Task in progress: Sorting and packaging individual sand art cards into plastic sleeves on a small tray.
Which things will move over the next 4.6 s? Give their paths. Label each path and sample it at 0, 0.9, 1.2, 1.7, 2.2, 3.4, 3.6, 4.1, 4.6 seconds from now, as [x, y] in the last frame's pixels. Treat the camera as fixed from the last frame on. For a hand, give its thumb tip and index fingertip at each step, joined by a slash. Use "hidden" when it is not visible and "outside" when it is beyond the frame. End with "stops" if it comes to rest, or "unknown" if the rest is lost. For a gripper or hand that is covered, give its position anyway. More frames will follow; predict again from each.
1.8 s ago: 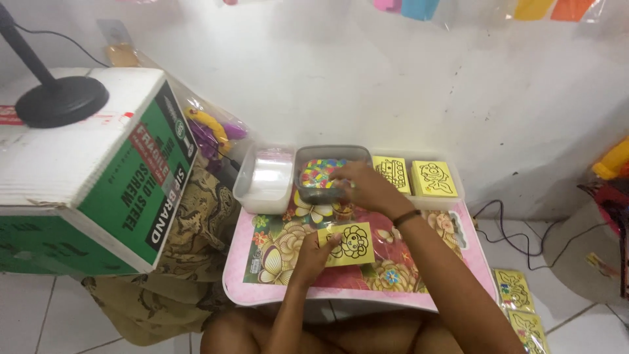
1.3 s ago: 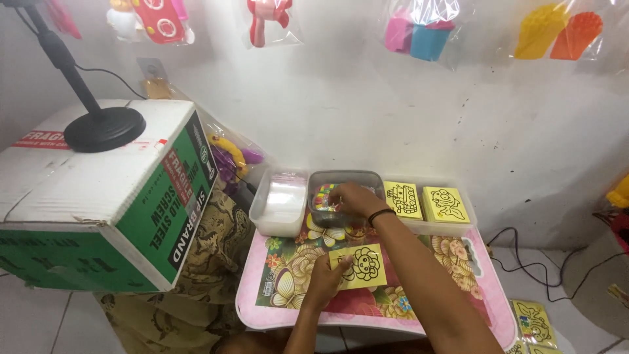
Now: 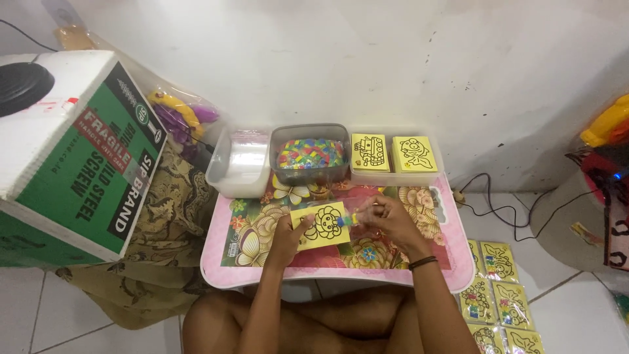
yellow flower card in clear sleeve: [320, 225] [324, 229] [324, 227] [324, 227] [325, 228] [325, 232] [325, 231] [326, 232] [316, 213]
small packet of colored sand: [348, 220] [328, 232] [328, 228] [325, 230] [321, 231] [318, 235] [318, 235] [318, 236] [312, 219]
right hand: [359, 217]/[361, 209] [339, 231]/[337, 222] [337, 228]/[341, 224] [337, 232]/[344, 228] [337, 228]/[347, 227] [338, 239]/[345, 234] [336, 244]/[340, 234] [330, 237]/[337, 222] [367, 205]/[346, 207]

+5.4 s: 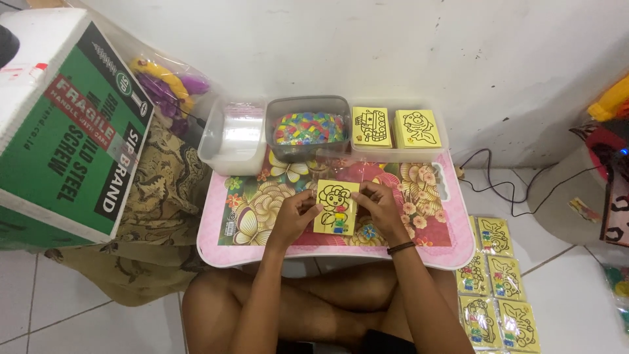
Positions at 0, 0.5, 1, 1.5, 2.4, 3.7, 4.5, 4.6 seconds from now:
yellow flower card in clear sleeve: [336, 207] [335, 215] [334, 215] [333, 217] stops
small packet of colored sand: [339, 219] [340, 227] [340, 227] stops
left hand: [324, 204]/[325, 203] [316, 198]/[319, 208] [317, 196]/[322, 205] [315, 196]/[317, 194] [309, 195]/[313, 190] [309, 195]/[314, 199] stops
right hand: [353, 194]/[354, 198] [348, 199]/[348, 199] [350, 201]/[348, 195] [349, 201]/[355, 168] [348, 199]/[347, 189] [350, 194]/[351, 199] stops

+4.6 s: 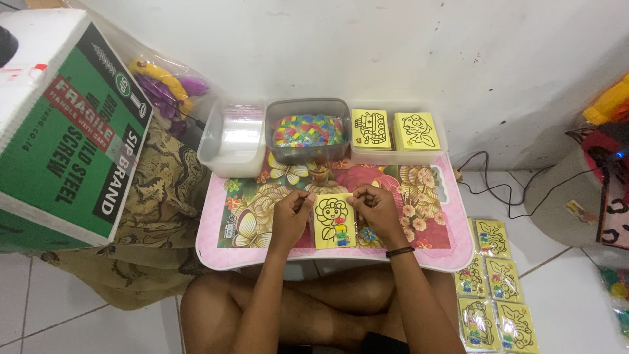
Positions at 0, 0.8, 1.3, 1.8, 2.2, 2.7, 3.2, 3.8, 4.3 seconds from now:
left hand: [313, 197]/[317, 202] [318, 200]/[319, 202] [333, 227]/[331, 183] [332, 227]/[332, 188] [327, 224]/[332, 187] [335, 221]/[333, 187] [337, 220]/[334, 188] [318, 196]/[320, 208] [314, 193]/[319, 206]

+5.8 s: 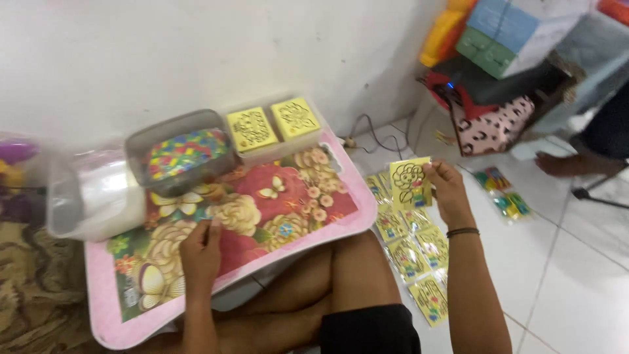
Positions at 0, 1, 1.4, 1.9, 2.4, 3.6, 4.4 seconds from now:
yellow flower card in clear sleeve: [411, 183] [425, 211] [420, 208] [411, 215] stops
left hand: [217, 224]/[223, 233] [212, 232]/[213, 239] [206, 238]/[209, 245] stops
right hand: [424, 164]/[426, 170] [429, 201]/[437, 199] [423, 200]/[432, 195] [410, 210]/[423, 194] [407, 220]/[415, 197] [400, 214]/[405, 199] [378, 229]/[378, 220]

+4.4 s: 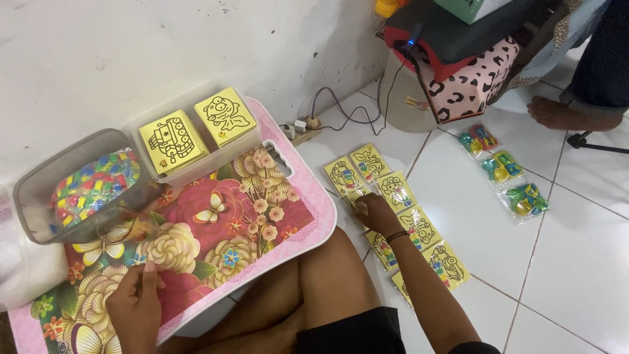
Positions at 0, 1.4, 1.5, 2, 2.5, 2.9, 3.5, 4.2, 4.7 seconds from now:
yellow flower card in clear sleeve: [395, 192] [393, 191] [392, 192] [392, 192] [396, 192] [396, 192] [396, 192] [393, 191] [392, 209]
right hand: [357, 213]/[357, 203] [384, 195]/[393, 176] [385, 198]/[390, 179] [385, 201]/[386, 183] [359, 215]/[352, 196] [359, 214]/[349, 198] [361, 207]/[357, 192] [383, 206]/[379, 192] [389, 184]/[387, 174]

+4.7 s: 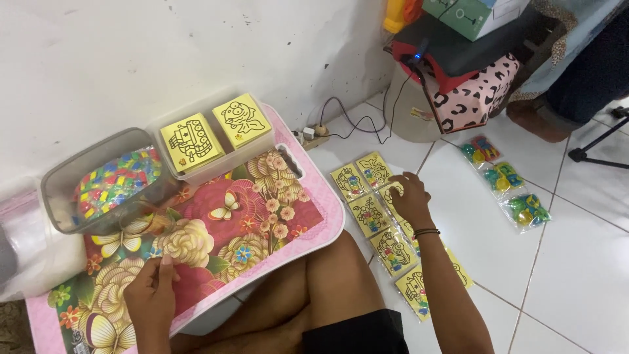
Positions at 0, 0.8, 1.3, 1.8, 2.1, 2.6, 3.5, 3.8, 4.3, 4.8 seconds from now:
empty clear plastic sleeve: hidden hidden hidden hidden [44, 226] [11, 223] [219, 250] [214, 253] [202, 251] [211, 241]
left hand: [166, 261]/[176, 264] [161, 257]/[174, 266] [48, 246]/[69, 248] [52, 245]/[58, 240] [62, 252]/[72, 246] outside/[10, 229] [210, 288]/[203, 287] [200, 292]/[198, 291] [166, 266]/[162, 250] [190, 257]/[194, 234]
right hand: [393, 192]/[391, 181] [199, 235]/[196, 205] [208, 238]/[206, 209] [214, 241]/[208, 209] [215, 241]/[211, 207] [216, 240]/[214, 208] [232, 223]/[224, 216] [227, 232]/[226, 207] [234, 224]/[233, 199] [238, 219]/[237, 211]

